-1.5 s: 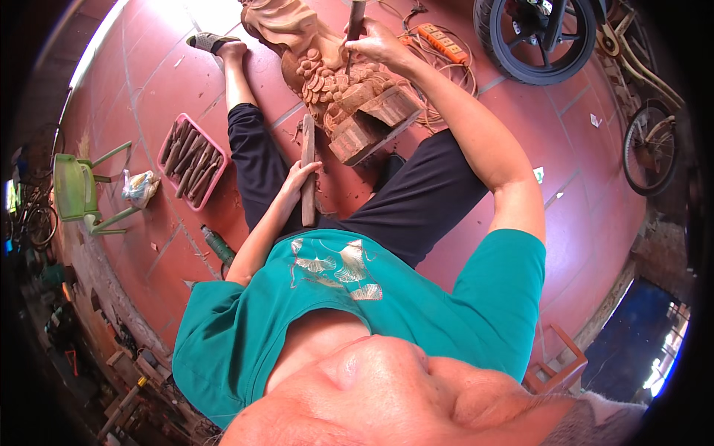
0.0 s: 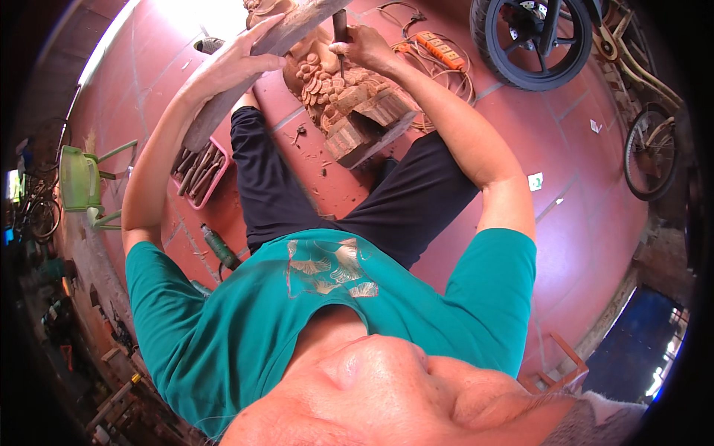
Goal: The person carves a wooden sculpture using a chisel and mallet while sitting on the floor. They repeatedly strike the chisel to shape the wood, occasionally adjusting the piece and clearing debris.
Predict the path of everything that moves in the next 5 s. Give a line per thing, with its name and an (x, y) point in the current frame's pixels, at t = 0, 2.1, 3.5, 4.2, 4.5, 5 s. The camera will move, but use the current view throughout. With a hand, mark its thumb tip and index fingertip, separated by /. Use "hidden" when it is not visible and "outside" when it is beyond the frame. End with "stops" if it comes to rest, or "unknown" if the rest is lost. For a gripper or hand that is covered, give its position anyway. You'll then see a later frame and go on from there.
long wooden mallet stick: (254, 58) (270, 61) (272, 69) (285, 85) (286, 79) (283, 61)
carving chisel with dark handle: (340, 33) (344, 43) (342, 49) (360, 28) (354, 33) (345, 34)
left hand: (282, 55)/(282, 9) (291, 63)/(295, 15) (290, 75)/(283, 22) (293, 93)/(281, 55) (297, 88)/(285, 49) (300, 63)/(286, 22)
right hand: (329, 48)/(335, 43) (330, 58)/(344, 48) (335, 64)/(346, 55) (347, 39)/(350, 31) (340, 48)/(347, 37) (332, 47)/(336, 37)

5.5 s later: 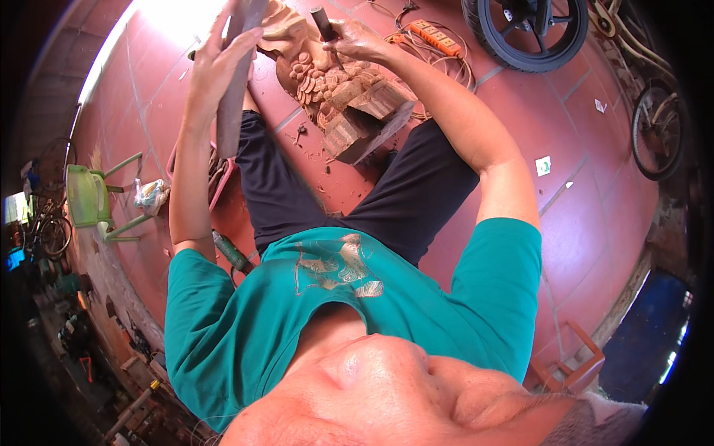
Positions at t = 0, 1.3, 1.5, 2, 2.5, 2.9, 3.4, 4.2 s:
long wooden mallet stick: (239, 56) (246, 75) (248, 81) (264, 68) (272, 53) (260, 45) (269, 57) (267, 49)
carving chisel with dark handle: (327, 32) (339, 34) (359, 30) (350, 31) (344, 31) (341, 31) (349, 34) (351, 36)
left hand: (256, 32)/(239, 2) (261, 69)/(253, 31) (263, 74)/(255, 37) (287, 64)/(278, 23) (294, 44)/(286, 4) (287, 31)/outside (294, 54)/(288, 12) (293, 38)/outside
right hand: (319, 48)/(324, 36) (330, 50)/(339, 40) (347, 42)/(350, 37) (340, 47)/(345, 39) (333, 50)/(342, 41) (332, 49)/(340, 41) (338, 55)/(351, 48) (337, 53)/(349, 51)

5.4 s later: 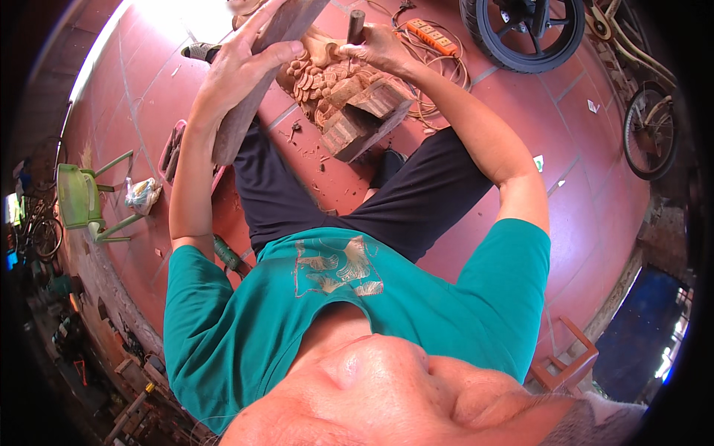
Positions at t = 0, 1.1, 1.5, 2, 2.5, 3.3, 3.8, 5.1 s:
long wooden mallet stick: (262, 54) (293, 62) (277, 135) (287, 170) (236, 127) (249, 64) (245, 50) (257, 46)
carving chisel with dark handle: (354, 35) (354, 38) (357, 29) (364, 2) (365, 15) (382, 24) (363, 34) (350, 26)
left hand: (292, 45)/outside (311, 74)/(311, 21) (284, 133)/(269, 107) (293, 155)/(297, 165) (240, 105)/(249, 109) (267, 30)/(274, 27) (260, 27)/(260, 20) (277, 38)/(272, 23)
right hand: (338, 51)/(350, 46) (338, 54)/(347, 48) (344, 47)/(353, 39) (346, 18)/(351, 6) (349, 12)/outside (370, 29)/(375, 29) (352, 38)/(356, 40) (341, 32)/(347, 25)

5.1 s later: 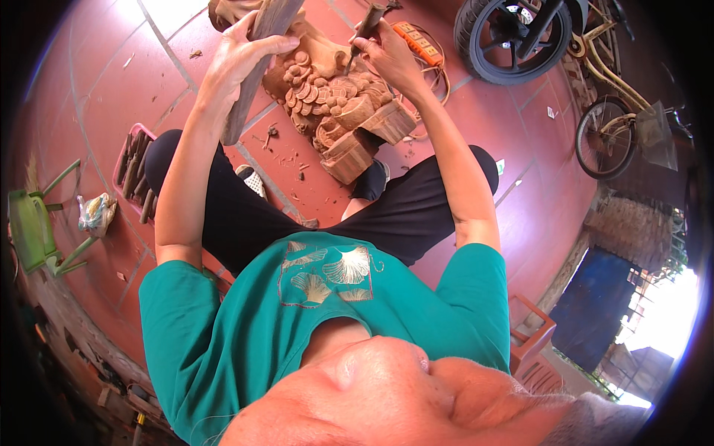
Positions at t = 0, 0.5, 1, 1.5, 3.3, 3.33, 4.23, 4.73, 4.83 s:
long wooden mallet stick: (262, 47) (272, 40) (303, 42) (294, 25) (289, 25) (283, 23) (274, 22) (289, 29) (292, 30)
carving chisel with dark handle: (363, 35) (358, 34) (354, 39) (350, 35) (350, 35) (350, 36) (353, 34) (345, 36) (345, 38)
left hand: (293, 42)/(281, 18) (302, 47)/(290, 10) (316, 67)/(313, 8) (306, 46)/outside (304, 46)/outside (305, 42)/outside (300, 39)/outside (308, 48)/outside (305, 53)/outside
right hand: (353, 41)/(358, 32) (352, 40)/(358, 33) (345, 43)/(354, 34) (341, 44)/(352, 32) (341, 45)/(345, 37) (342, 46)/(345, 37) (346, 39)/(347, 31) (339, 45)/(338, 35) (339, 45)/(337, 35)

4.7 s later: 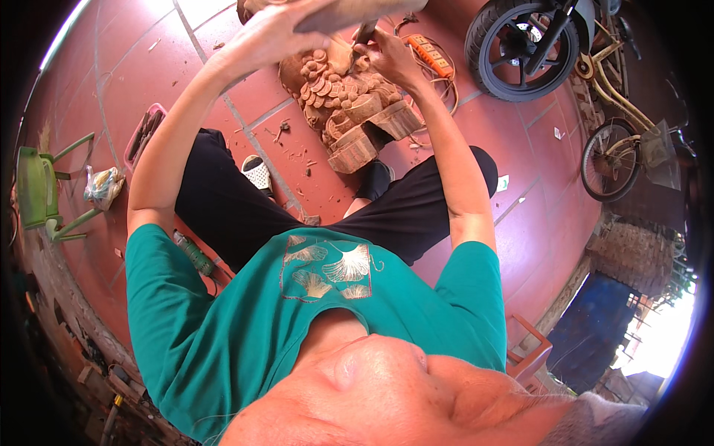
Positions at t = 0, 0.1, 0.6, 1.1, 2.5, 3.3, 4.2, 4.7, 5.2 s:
long wooden mallet stick: (312, 22) (315, 24) (316, 26) (316, 22) (300, 21) (311, 29) (293, 23) (293, 23) (305, 28)
carving chisel with dark handle: (361, 39) (362, 40) (363, 41) (365, 38) (366, 37) (351, 47) (376, 36) (352, 45) (349, 47)
right hand: (355, 46)/(355, 37) (355, 46)/(355, 37) (354, 47)/(354, 40) (353, 47)/(355, 41) (357, 43)/(360, 38) (344, 54)/(347, 44) (366, 38)/(367, 36) (348, 54)/(347, 46) (344, 58)/(346, 47)

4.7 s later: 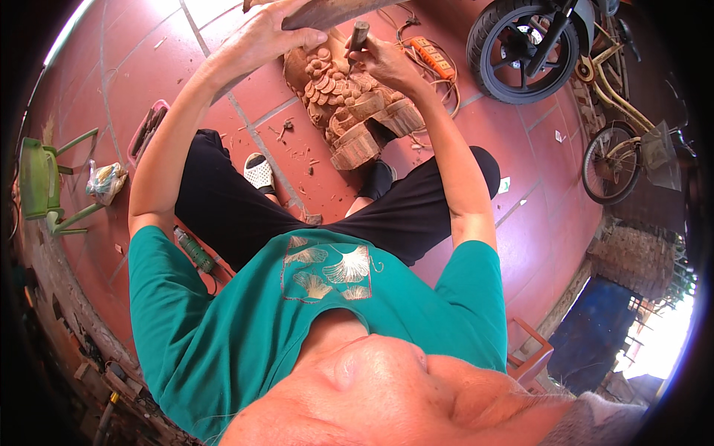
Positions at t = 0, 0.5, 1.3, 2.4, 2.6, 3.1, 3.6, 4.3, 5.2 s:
long wooden mallet stick: (299, 20) (311, 25) (296, 13) (339, 28) (336, 28) (330, 25) (347, 18) (328, 8) (344, 14)
carving chisel with dark handle: (356, 45) (352, 46) (380, 27) (388, 39) (387, 40) (381, 40) (378, 40) (390, 37) (377, 40)
left hand: (319, 37)/outside (322, 46)/outside (330, 18)/outside (380, 20)/outside (379, 20)/outside (374, 19)/outside (361, 35)/outside (344, 25)/outside (351, 27)/outside
right hand: (351, 53)/(350, 45) (348, 57)/(349, 46) (372, 29)/(375, 24) (372, 46)/(381, 41) (373, 47)/(380, 42) (367, 49)/(376, 42) (364, 49)/(374, 40) (375, 44)/(383, 46) (364, 45)/(375, 39)

